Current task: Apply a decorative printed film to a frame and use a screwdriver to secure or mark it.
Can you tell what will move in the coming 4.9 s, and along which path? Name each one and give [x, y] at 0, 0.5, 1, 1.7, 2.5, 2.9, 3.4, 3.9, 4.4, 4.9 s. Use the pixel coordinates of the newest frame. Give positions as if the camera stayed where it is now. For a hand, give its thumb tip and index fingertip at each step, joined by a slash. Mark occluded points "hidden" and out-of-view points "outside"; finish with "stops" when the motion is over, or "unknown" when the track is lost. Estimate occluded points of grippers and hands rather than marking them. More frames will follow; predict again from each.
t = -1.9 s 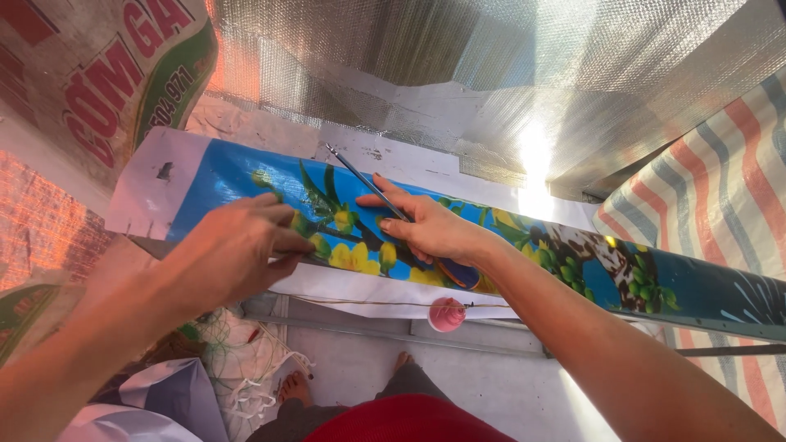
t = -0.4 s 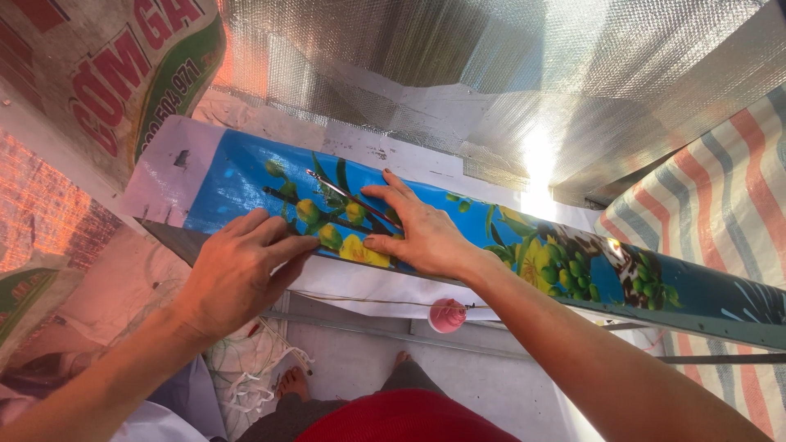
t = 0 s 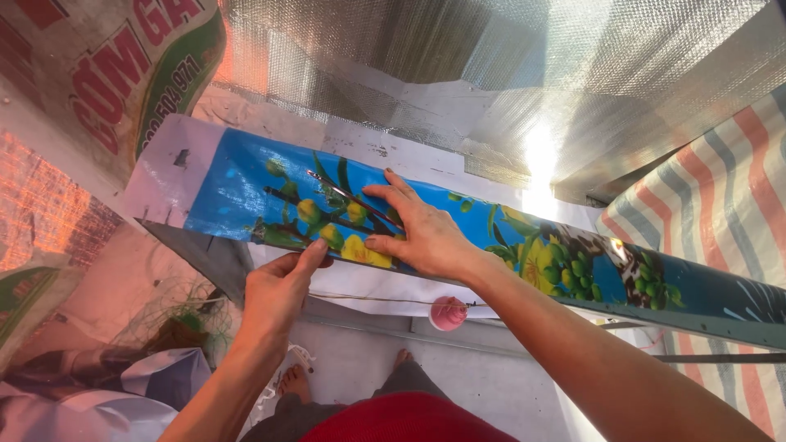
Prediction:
screwdriver with blue and orange handle: [386, 221] [388, 217] [444, 224] [428, 210] [397, 193] [405, 188] [343, 245] [329, 290] [350, 226] [359, 216]
right hand: [370, 243]/[367, 191] [366, 224]/[374, 192] [409, 229]/[420, 247] [386, 224]/[412, 236] [374, 211]/[391, 215] [381, 210]/[397, 218] [343, 269]/[335, 267] [301, 303]/[316, 297] [340, 244]/[345, 241] [327, 240]/[325, 228]

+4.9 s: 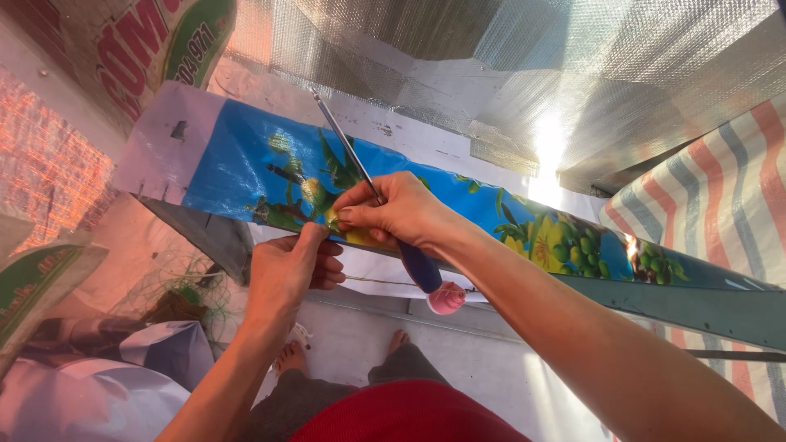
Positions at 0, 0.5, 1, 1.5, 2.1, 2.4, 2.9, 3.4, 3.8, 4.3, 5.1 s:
blue floral printed film: [481, 223] [484, 217] [483, 215] [479, 216] [481, 209] [485, 202] [485, 195] [482, 182] [485, 189] [500, 214] [502, 220]
left hand: [325, 234]/[337, 253] [322, 230]/[337, 249] [326, 231]/[338, 252] [324, 230]/[337, 254] [331, 209]/[326, 238] [327, 206]/[320, 243] [323, 211]/[324, 240] [336, 212]/[326, 235] [328, 217]/[323, 249] [326, 221]/[332, 242] [325, 209]/[330, 222]
right hand: [344, 219]/[341, 206] [335, 219]/[335, 209] [338, 223]/[337, 216] [337, 220]/[337, 215] [337, 221]/[338, 217] [339, 220]/[339, 213] [342, 220]/[344, 214] [342, 213]/[347, 211] [342, 210]/[345, 211] [356, 220]/[355, 213] [359, 218]/[357, 216]

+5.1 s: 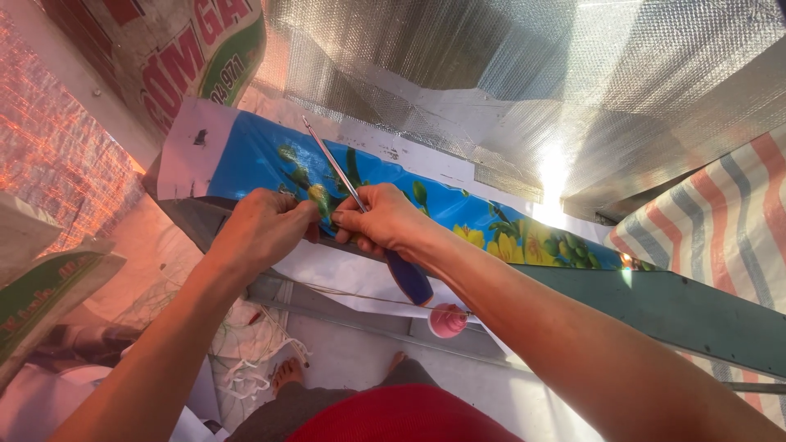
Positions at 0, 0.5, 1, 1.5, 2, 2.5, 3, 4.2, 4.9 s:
screwdriver with blue and orange handle: [366, 212] [362, 214] [373, 215] [378, 223] [378, 220] [378, 218] [383, 221] [379, 221] [378, 213]
left hand: [305, 207]/[312, 221] [314, 204]/[315, 218] [308, 221]/[323, 249] [314, 226]/[318, 243] [319, 227]/[330, 244] [321, 230]/[333, 244] [320, 236]/[330, 250] [314, 227]/[318, 247] [319, 208]/[318, 225]
right hand: [340, 219]/[339, 217] [338, 218]/[342, 224] [347, 226]/[345, 225] [345, 233]/[344, 227] [345, 231]/[348, 226] [347, 231]/[349, 226] [350, 226]/[347, 220] [348, 231]/[347, 225] [343, 232]/[359, 226]

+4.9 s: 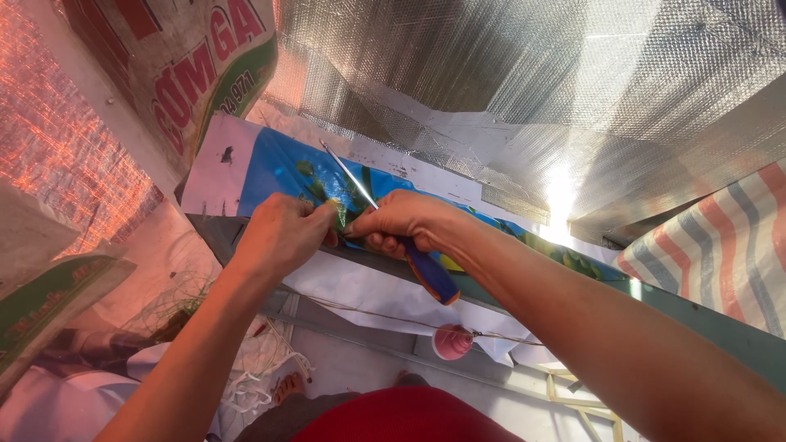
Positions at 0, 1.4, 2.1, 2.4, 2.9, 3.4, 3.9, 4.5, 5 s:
screwdriver with blue and orange handle: [386, 219] [372, 222] [370, 221] [371, 221] [373, 225] [370, 229] [373, 227] [661, 212] hidden
blue floral printed film: [485, 236] [486, 235] [487, 232] [491, 232] [495, 235] [494, 239] [494, 237] [486, 232] [435, 239]
left hand: [329, 212]/[327, 228] [308, 242]/[322, 257] [325, 234]/[333, 258] [333, 249]/[324, 253] [342, 240]/[343, 234] [337, 249]/[337, 242] [346, 240]/[343, 243] [327, 244]/[324, 231] [318, 250]/[312, 230]
right hand: [352, 236]/[367, 230] [351, 236]/[351, 240] [346, 235]/[348, 236] [350, 235]/[350, 237] [350, 239]/[354, 239] [351, 239]/[359, 232] [351, 236]/[357, 229] [625, 214]/[620, 221] [602, 298]/[587, 291]

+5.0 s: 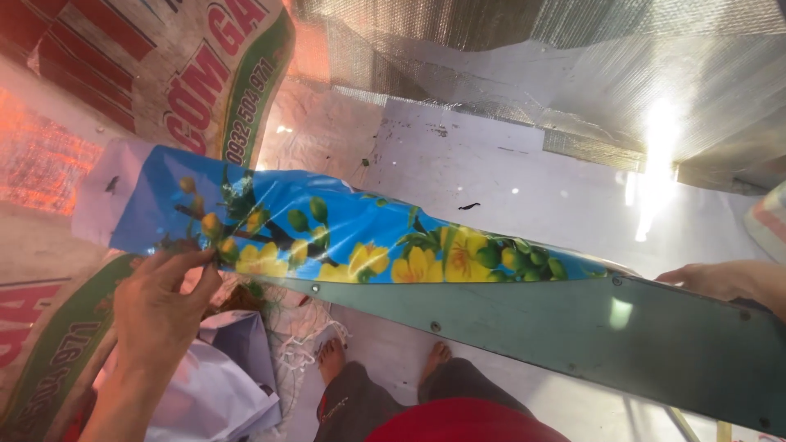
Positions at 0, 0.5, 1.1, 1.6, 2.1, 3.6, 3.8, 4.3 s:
screwdriver with blue and orange handle: hidden hidden hidden hidden [616, 333] [440, 296] [447, 294] [317, 233]
blue floral printed film: [405, 243] [394, 241] [397, 214] [403, 264] [413, 274] [381, 282] stops
left hand: [214, 273]/[209, 254] [218, 261]/[215, 249] [215, 269]/[212, 252] [218, 244]/[216, 232] [239, 244]/[235, 242] [231, 246]/[227, 242] [234, 247]/[230, 243] [236, 244]/[236, 239]
right hand: [672, 308]/[654, 297] [623, 311]/[605, 300] [583, 329]/[564, 312] [583, 393]/[567, 368] [582, 338]/[629, 310] [388, 269]/[425, 227] [397, 270]/[432, 226] [297, 248]/[291, 235]

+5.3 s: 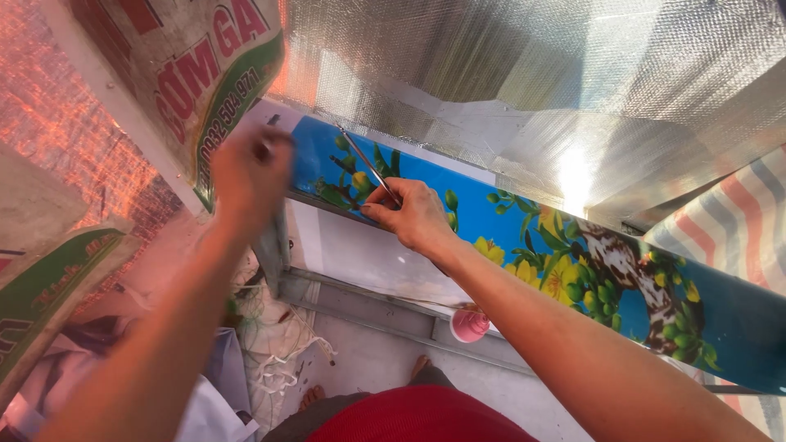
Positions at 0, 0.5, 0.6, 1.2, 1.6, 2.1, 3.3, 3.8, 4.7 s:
screwdriver with blue and orange handle: [400, 205] [395, 201] [395, 200] [397, 201] [394, 202] [406, 206] [384, 199] [374, 192] [367, 188]
left hand: [286, 146]/[290, 142] [246, 129]/[213, 124] [247, 130]/[213, 131] [247, 132]/[242, 139] [233, 138]/[236, 153] [240, 143]/[215, 137] [358, 210]/[364, 198] [358, 212]/[361, 195] [353, 215]/[359, 188]

